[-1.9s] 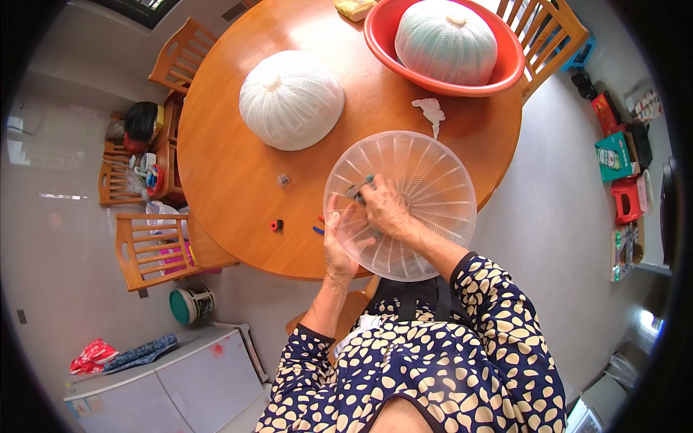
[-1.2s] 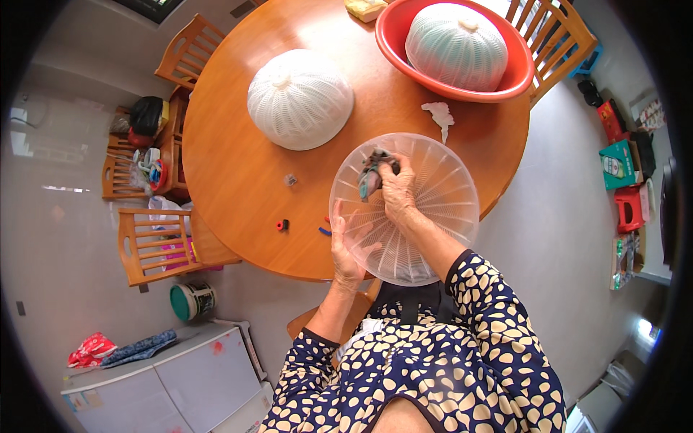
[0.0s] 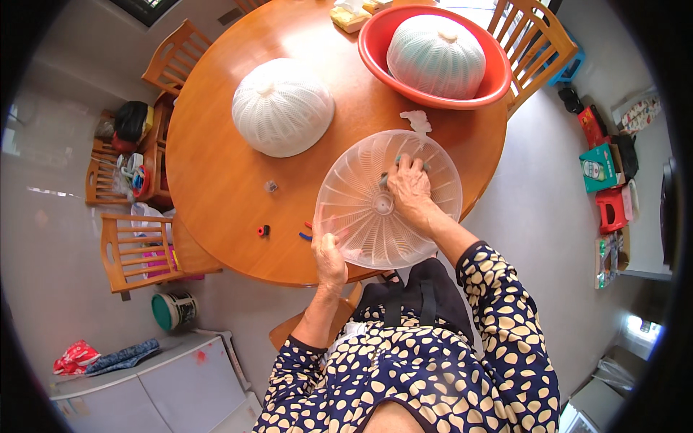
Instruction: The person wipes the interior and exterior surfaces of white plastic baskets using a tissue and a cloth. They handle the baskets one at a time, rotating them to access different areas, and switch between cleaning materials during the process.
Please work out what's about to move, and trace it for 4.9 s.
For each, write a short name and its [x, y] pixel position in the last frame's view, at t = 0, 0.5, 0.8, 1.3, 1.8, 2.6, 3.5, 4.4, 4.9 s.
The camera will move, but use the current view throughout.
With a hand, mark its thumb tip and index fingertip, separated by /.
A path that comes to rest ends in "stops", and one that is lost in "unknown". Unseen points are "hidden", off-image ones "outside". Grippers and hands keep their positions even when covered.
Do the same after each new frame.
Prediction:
white plastic mesh basket: [388, 199] [387, 196] [370, 187] [363, 183] [357, 181] [361, 217] [358, 211] [367, 223] [361, 223]
grey and teal cloth: [401, 170] [353, 230] [387, 237] [437, 189] [406, 183] [341, 186] [402, 185] [373, 153] [390, 143]
left hand: [333, 237]/[321, 204] [340, 233]/[323, 203] [332, 229]/[318, 207] [401, 251]/[398, 218] [339, 214]/[347, 196] [306, 237]/[317, 222] [297, 237]/[313, 224] [301, 246]/[313, 231] [308, 257]/[306, 244]
right hand: [398, 181]/[399, 167] [366, 249]/[358, 241] [410, 228]/[390, 223] [425, 184]/[436, 178] [407, 197]/[414, 177] [352, 192]/[339, 180] [405, 196]/[406, 182] [374, 157]/[370, 154] [399, 182]/[388, 163]

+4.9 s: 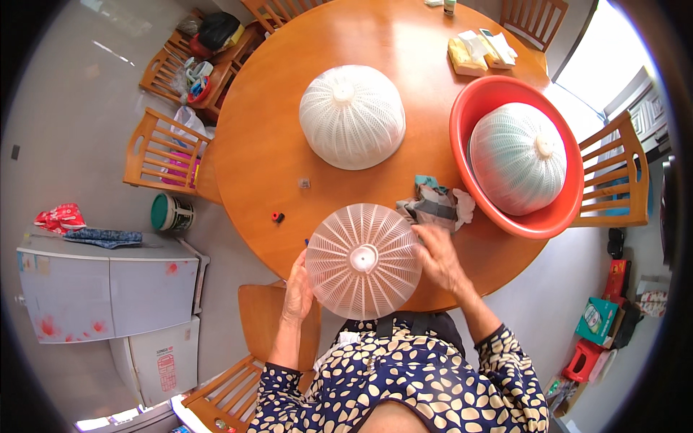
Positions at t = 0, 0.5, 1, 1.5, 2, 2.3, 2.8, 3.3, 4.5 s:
white plastic mesh basket: [364, 261] [352, 236] [347, 112] stops
white plastic mesh basket: [518, 158] [518, 158] [518, 158] [518, 158] [518, 158] [518, 158] [531, 140] [538, 136] [350, 266]
left hand: [304, 267]/[310, 250] [282, 246]/[301, 231] [284, 110]/[291, 102] [290, 111]/[301, 110] [364, 112]/[348, 89] [480, 145]/[460, 110] [519, 159]/[481, 104] [519, 150]/[486, 97] [313, 284]/[291, 253]
right hand: [414, 252]/[416, 228] [403, 233]/[413, 193] [392, 103]/[406, 84] [382, 102]/[398, 90] [479, 162]/[487, 148] [561, 181]/[569, 180] [572, 170]/[573, 171] [577, 162]/[583, 163] [418, 245]/[425, 223]

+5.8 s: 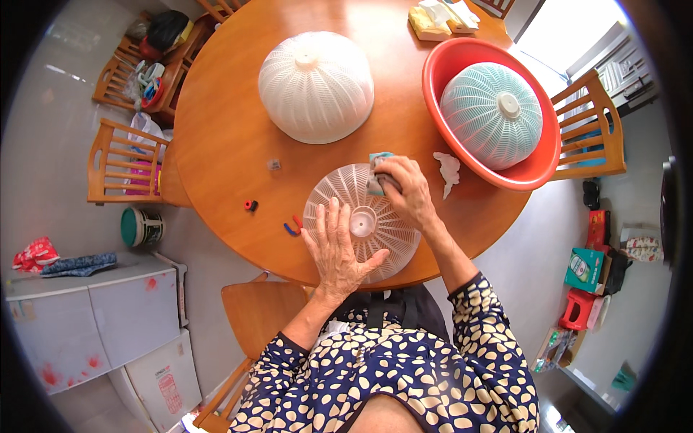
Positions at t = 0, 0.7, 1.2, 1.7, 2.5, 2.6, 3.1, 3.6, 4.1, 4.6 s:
grey and teal cloth: [380, 174] [325, 189] [395, 199] [366, 173] [399, 203] [402, 214] [414, 249] [412, 211] [397, 195] [409, 181]
left hand: [388, 252]/[349, 207] [390, 254]/[350, 216] [387, 249]/[350, 215] [388, 254]/[352, 216] [385, 249]/[348, 210] [379, 251]/[349, 209] [374, 258]/[354, 207] [374, 260]/[355, 209] [376, 268]/[355, 213] [383, 272]/[350, 210]
right hand: [384, 182]/[380, 170] [323, 203]/[311, 195] [397, 227]/[391, 213] [369, 169]/[363, 161] [398, 220]/[395, 209] [395, 234]/[392, 222] [423, 243]/[420, 230] [419, 200]/[420, 192] [396, 202]/[394, 190] [416, 189]/[411, 180]

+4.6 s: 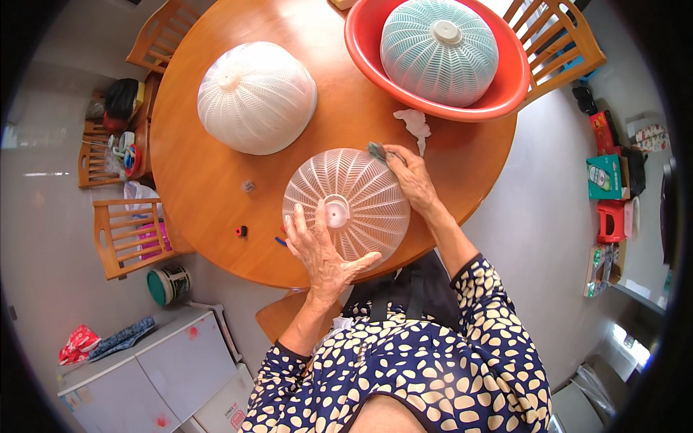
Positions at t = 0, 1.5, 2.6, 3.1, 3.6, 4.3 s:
white plastic mesh basket: [346, 211] [336, 214] [342, 211] [340, 208] [334, 197] [341, 199]
grey and teal cloth: [379, 153] [354, 240] [325, 138] [303, 218] [266, 197] [310, 171]
left hand: [381, 254]/[322, 205] [361, 246]/[314, 209] [332, 144]/[333, 135] [326, 238]/[313, 221] [283, 203]/[266, 188] [320, 179]/[312, 161]
right hand: [388, 158]/[381, 151] [361, 254]/[347, 240] [356, 221]/[346, 189] [357, 215]/[349, 185] [351, 198]/[342, 168] [358, 201]/[351, 171]

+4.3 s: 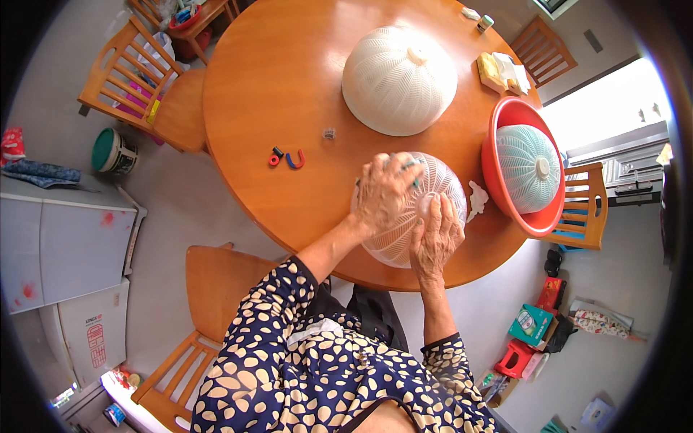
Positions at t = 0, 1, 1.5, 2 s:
grey and teal cloth: [409, 171] [363, 219] [356, 225] [378, 211]
left hand: [412, 183]/[418, 167] [377, 232]/[369, 212] [375, 237]/[360, 216] [391, 233]/[395, 211]
right hand: [422, 221]/[438, 197] [410, 211]/[429, 183] [406, 210]/[425, 181] [413, 205]/[426, 179]

